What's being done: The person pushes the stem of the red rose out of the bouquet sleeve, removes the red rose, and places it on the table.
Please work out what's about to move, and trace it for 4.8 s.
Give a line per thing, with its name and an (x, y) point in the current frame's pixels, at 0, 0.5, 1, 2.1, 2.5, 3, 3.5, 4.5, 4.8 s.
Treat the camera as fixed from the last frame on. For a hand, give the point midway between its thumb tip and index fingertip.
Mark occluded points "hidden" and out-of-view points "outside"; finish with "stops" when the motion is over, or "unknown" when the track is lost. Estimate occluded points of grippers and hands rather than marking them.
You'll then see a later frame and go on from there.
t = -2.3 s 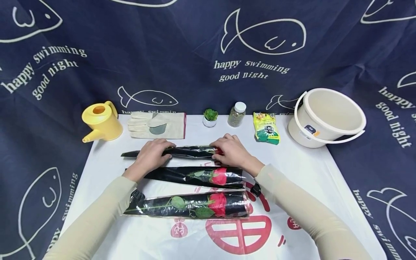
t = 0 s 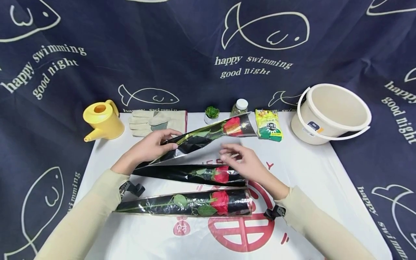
red rose with stem: (211, 132) (210, 131) (211, 133) (219, 129) (223, 129) (227, 129) (239, 122) (243, 124) (243, 123)
black and clear bouquet sleeve: (194, 141) (193, 140) (193, 139) (203, 140) (201, 139) (202, 138) (207, 133) stops
left hand: (184, 141) (184, 141) (182, 138) (185, 151) (187, 150) (188, 149) (184, 146) (189, 147) (188, 147)
right hand: (225, 153) (235, 135) (237, 140) (234, 125) (228, 127) (223, 129) (238, 119) (223, 129) (222, 128)

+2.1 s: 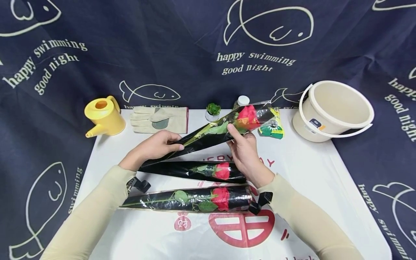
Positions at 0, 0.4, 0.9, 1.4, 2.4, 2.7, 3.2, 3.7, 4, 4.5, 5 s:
red rose with stem: (221, 126) (225, 126) (229, 126) (240, 119) (245, 122) (245, 120) (261, 115) (257, 110) (260, 112) (262, 115) (264, 108)
black and clear bouquet sleeve: (205, 136) (203, 136) (203, 135) (209, 130) (209, 127) (208, 126) (212, 129) (213, 129) (213, 128) (211, 132) (210, 133)
right hand: (236, 122) (230, 124) (225, 126) (240, 116) (225, 126) (223, 125) (241, 116) (243, 116) (245, 114) (239, 121) (231, 123)

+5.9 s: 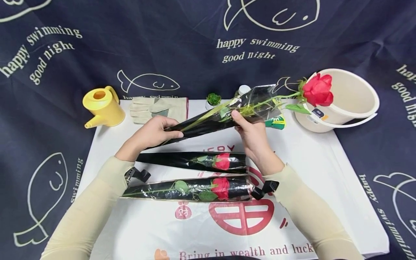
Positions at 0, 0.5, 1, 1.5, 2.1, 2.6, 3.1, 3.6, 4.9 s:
red rose with stem: (281, 99) (270, 106) (242, 110) (242, 109) (241, 115) (247, 116) (289, 97) (314, 111) (301, 165)
black and clear bouquet sleeve: (210, 121) (209, 127) (196, 123) (195, 122) (194, 127) (195, 129) (190, 133) (185, 133) (190, 136)
left hand: (186, 135) (198, 139) (182, 135) (181, 134) (180, 138) (181, 140) (172, 143) (166, 143) (169, 146)
right hand: (242, 109) (230, 118) (231, 128) (256, 112) (254, 112) (259, 112) (310, 84) (324, 88) (299, 149)

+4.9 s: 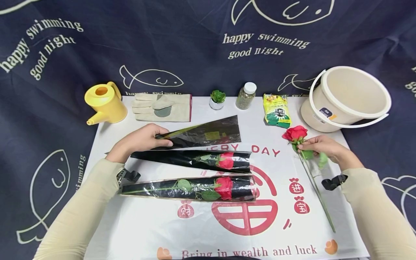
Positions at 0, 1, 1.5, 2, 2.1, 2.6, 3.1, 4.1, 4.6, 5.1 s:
black and clear bouquet sleeve: (194, 135) (198, 132) (197, 127) (197, 136) (197, 136) (204, 144) stops
red rose with stem: (209, 160) (209, 160) (209, 160) (209, 160) (209, 160) (209, 160) (206, 159) (216, 138) (217, 138) (219, 122)
black and clear bouquet sleeve: (194, 159) (194, 159) (194, 159) (194, 159) (194, 159) (194, 159) (196, 159) (200, 141) (200, 141) (203, 127)
left hand: (172, 145) (181, 139) (177, 128) (166, 132) (166, 132) (190, 148) (191, 159) (188, 144) (187, 144) (185, 135)
right hand: (305, 149) (252, 113) (239, 118) (240, 125) (240, 126) (225, 139) (216, 159) (231, 136) (231, 138) (223, 145)

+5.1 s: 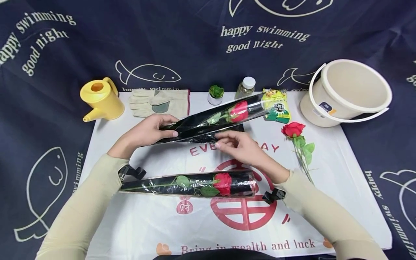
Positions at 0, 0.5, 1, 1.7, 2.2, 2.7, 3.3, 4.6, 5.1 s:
red rose with stem: (218, 118) (220, 121) (226, 114) (227, 114) (231, 115) (240, 112) (233, 105) (252, 101) (255, 102)
black and clear bouquet sleeve: (202, 123) (204, 124) (208, 122) (207, 123) (207, 122) (212, 121) (208, 115) (214, 115) (216, 115)
left hand: (183, 131) (185, 134) (189, 137) (187, 135) (188, 136) (186, 133) (183, 131) (184, 133) (192, 129)
right hand: (221, 141) (232, 119) (237, 111) (223, 118) (223, 116) (237, 108) (236, 107) (228, 110) (227, 113)

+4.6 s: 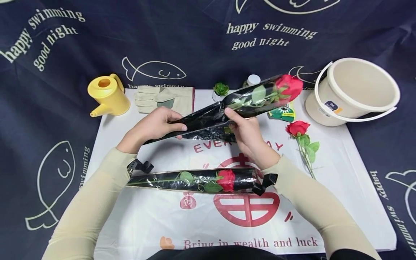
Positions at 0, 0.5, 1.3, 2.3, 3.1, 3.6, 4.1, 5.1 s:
red rose with stem: (257, 99) (260, 100) (249, 104) (251, 100) (255, 103) (252, 106) (254, 103) (258, 106)
black and clear bouquet sleeve: (219, 112) (221, 112) (215, 116) (213, 115) (212, 116) (209, 118) (206, 118) (206, 121)
left hand: (189, 130) (197, 126) (194, 129) (200, 125) (194, 128) (197, 130) (201, 126) (202, 130)
right hand: (233, 108) (232, 110) (238, 107) (226, 112) (233, 109) (228, 111) (223, 112) (221, 116)

